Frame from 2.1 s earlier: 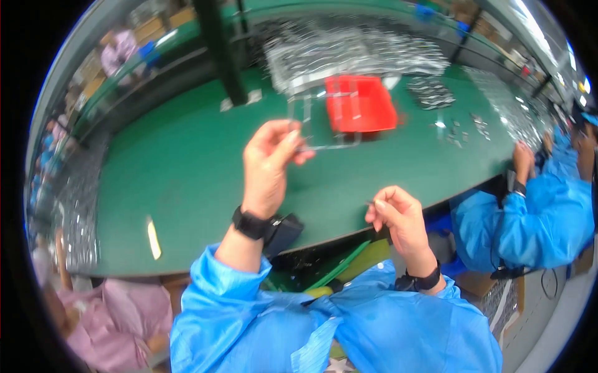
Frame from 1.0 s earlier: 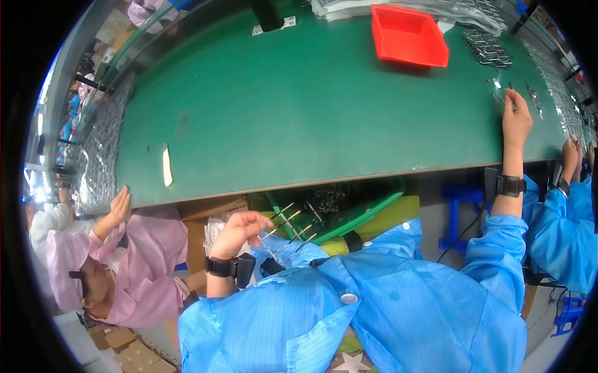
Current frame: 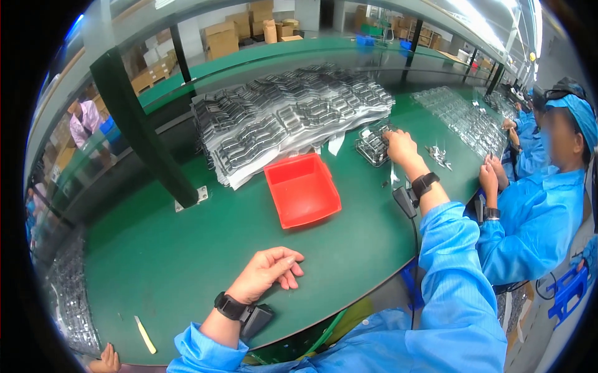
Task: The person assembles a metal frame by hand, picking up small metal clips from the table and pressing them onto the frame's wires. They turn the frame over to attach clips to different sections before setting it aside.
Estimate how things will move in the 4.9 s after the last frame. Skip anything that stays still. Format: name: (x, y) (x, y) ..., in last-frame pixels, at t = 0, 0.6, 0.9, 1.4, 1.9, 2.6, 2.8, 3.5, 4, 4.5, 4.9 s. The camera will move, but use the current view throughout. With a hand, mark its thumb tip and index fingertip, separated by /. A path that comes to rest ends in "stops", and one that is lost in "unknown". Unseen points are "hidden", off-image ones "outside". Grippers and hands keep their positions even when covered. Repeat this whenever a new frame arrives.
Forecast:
chrome wire frame with rows of clips: (376, 143) (371, 143) (389, 139) (392, 133) (426, 99) (348, 250) (350, 252) (340, 262) (295, 262) (296, 259) (292, 256)
yellow utility knife: (146, 336) (146, 336) (146, 336) (146, 336) (144, 335) (142, 333) (141, 330) (278, 248) hidden hidden hidden
left hand: (296, 259)/(304, 261) (298, 258)/(306, 259) (314, 250)/(318, 255) (312, 247)/(316, 251) (304, 241)/(308, 244) (154, 334)/(134, 330) (152, 335)/(146, 335) (277, 250)/(269, 251) (286, 267)/(292, 262) (285, 265)/(289, 261) (282, 264)/(285, 262)
right hand: (393, 144)/(386, 136) (385, 145)/(385, 138) (387, 136)/(397, 124) (400, 118)/(402, 111) (459, 107)/(451, 103) (382, 230)/(373, 227) (381, 234)/(372, 232) (377, 241)/(369, 245) (332, 231)/(322, 230) (325, 235)/(323, 225) (316, 233)/(316, 218)

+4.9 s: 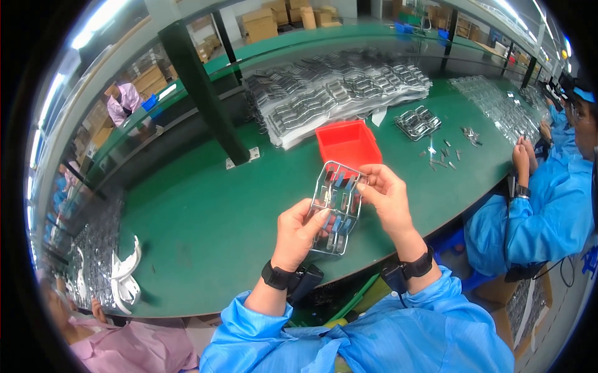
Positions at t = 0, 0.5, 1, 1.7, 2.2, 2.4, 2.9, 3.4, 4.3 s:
chrome wire frame with rows of clips: (335, 207) (360, 217) (324, 193) (328, 194) (333, 196) (327, 197) (339, 187) (326, 198) (332, 201)
left hand: (327, 210)/(329, 210) (326, 222)/(335, 211) (326, 207)/(326, 201) (328, 210)/(328, 205) (328, 209)/(329, 206) (324, 207)/(325, 205) (333, 212)/(330, 208) (311, 197)/(325, 202) (321, 200)/(330, 199)
right hand: (359, 185)/(360, 173) (389, 190)/(369, 191) (356, 211)/(355, 191) (352, 214)/(351, 201) (350, 209)/(352, 200) (350, 215)/(350, 205) (356, 194)/(358, 200) (341, 222)/(331, 202) (342, 213)/(340, 208)

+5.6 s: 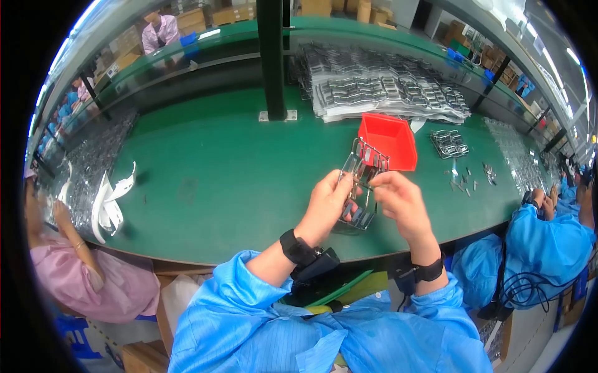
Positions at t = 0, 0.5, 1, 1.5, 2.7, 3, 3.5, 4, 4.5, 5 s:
chrome wire frame with rows of clips: (361, 184) (363, 183) (366, 185) (367, 184) (362, 183) (360, 181) (376, 182) (384, 182) (387, 180) (386, 174)
left hand: (349, 175)/(356, 182) (344, 174)/(355, 182) (347, 175)/(355, 188) (347, 174)/(357, 186) (339, 172)/(355, 187) (338, 170)/(353, 182) (351, 179)/(363, 182) (370, 205)/(380, 180) (371, 204)/(380, 185) (371, 200)/(379, 178)
right hand: (381, 189)/(380, 188) (359, 204)/(359, 184) (360, 199)/(359, 189) (366, 191)/(364, 178) (471, 171)/(471, 174) (467, 176)/(469, 175) (399, 199)/(400, 184) (377, 200)/(379, 185) (373, 200)/(377, 183) (386, 184)/(382, 176)

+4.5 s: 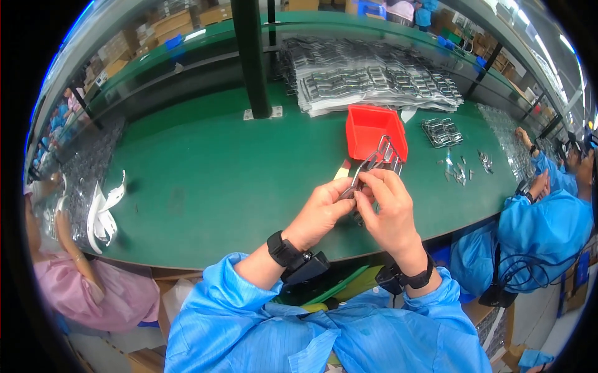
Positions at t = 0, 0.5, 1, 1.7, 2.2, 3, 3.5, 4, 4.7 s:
chrome wire frame with rows of clips: (376, 175) (374, 169) (368, 176) (367, 182) (364, 175) (358, 188) (364, 181) (363, 180) (364, 187)
left hand: (359, 201)/(369, 180) (359, 196)/(367, 173) (356, 193)/(364, 174) (355, 192)/(363, 175) (346, 187)/(353, 171) (353, 187)/(354, 180) (356, 190)/(354, 186) (353, 194)/(355, 186) (343, 177)/(352, 175)
right hand: (362, 196)/(365, 179) (374, 179)/(370, 171) (376, 187)/(369, 175) (369, 180)/(370, 174) (361, 177)/(366, 175) (364, 183)/(367, 179) (369, 188)/(369, 185) (363, 193)/(361, 185) (456, 174)/(458, 169)

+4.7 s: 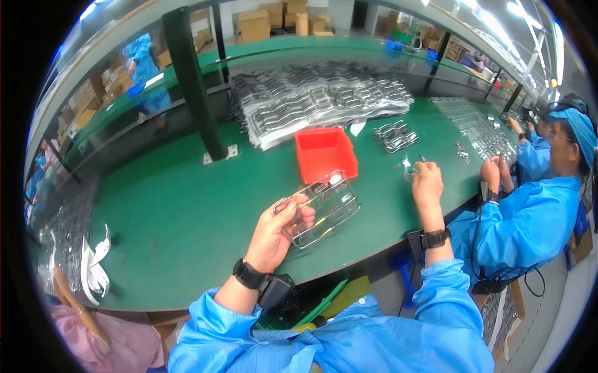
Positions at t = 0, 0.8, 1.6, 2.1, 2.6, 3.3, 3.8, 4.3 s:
chrome wire frame with rows of clips: (318, 209) (299, 196) (308, 201) (294, 198) (324, 208) (309, 200) (319, 204) (313, 211)
left hand: (296, 204)/(306, 199) (295, 201)/(309, 204) (300, 207)/(311, 208) (283, 200)/(298, 202) (304, 214)/(315, 217) (292, 198)/(311, 207) (301, 206)/(315, 213) (294, 203)/(308, 212)
right hand: (416, 173)/(418, 168) (339, 195)/(333, 192) (325, 223)/(325, 211) (329, 237)/(320, 221) (324, 235)/(322, 240) (364, 218)/(362, 210) (322, 232)/(323, 234) (330, 234)/(310, 224)

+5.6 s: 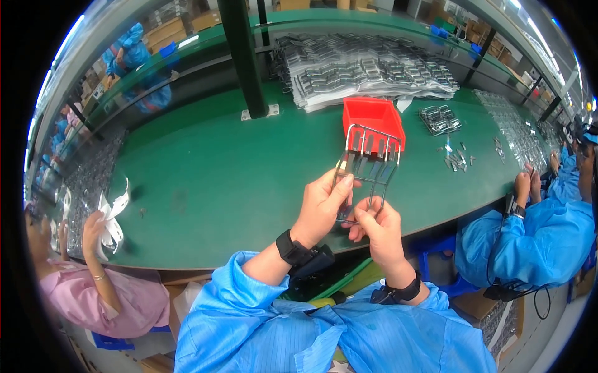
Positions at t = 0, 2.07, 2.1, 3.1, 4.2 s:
chrome wire frame with rows of clips: (366, 177) (361, 174) (359, 173) (356, 175) (350, 169)
left hand: (351, 178)/(357, 185) (344, 175)/(357, 170) (340, 173)/(355, 168) (330, 171)/(349, 163) (334, 168)/(351, 161)
right hand: (357, 209)/(357, 211) (351, 204)/(353, 188) (355, 202)/(353, 188) (363, 203)/(361, 207) (350, 207)/(343, 194)

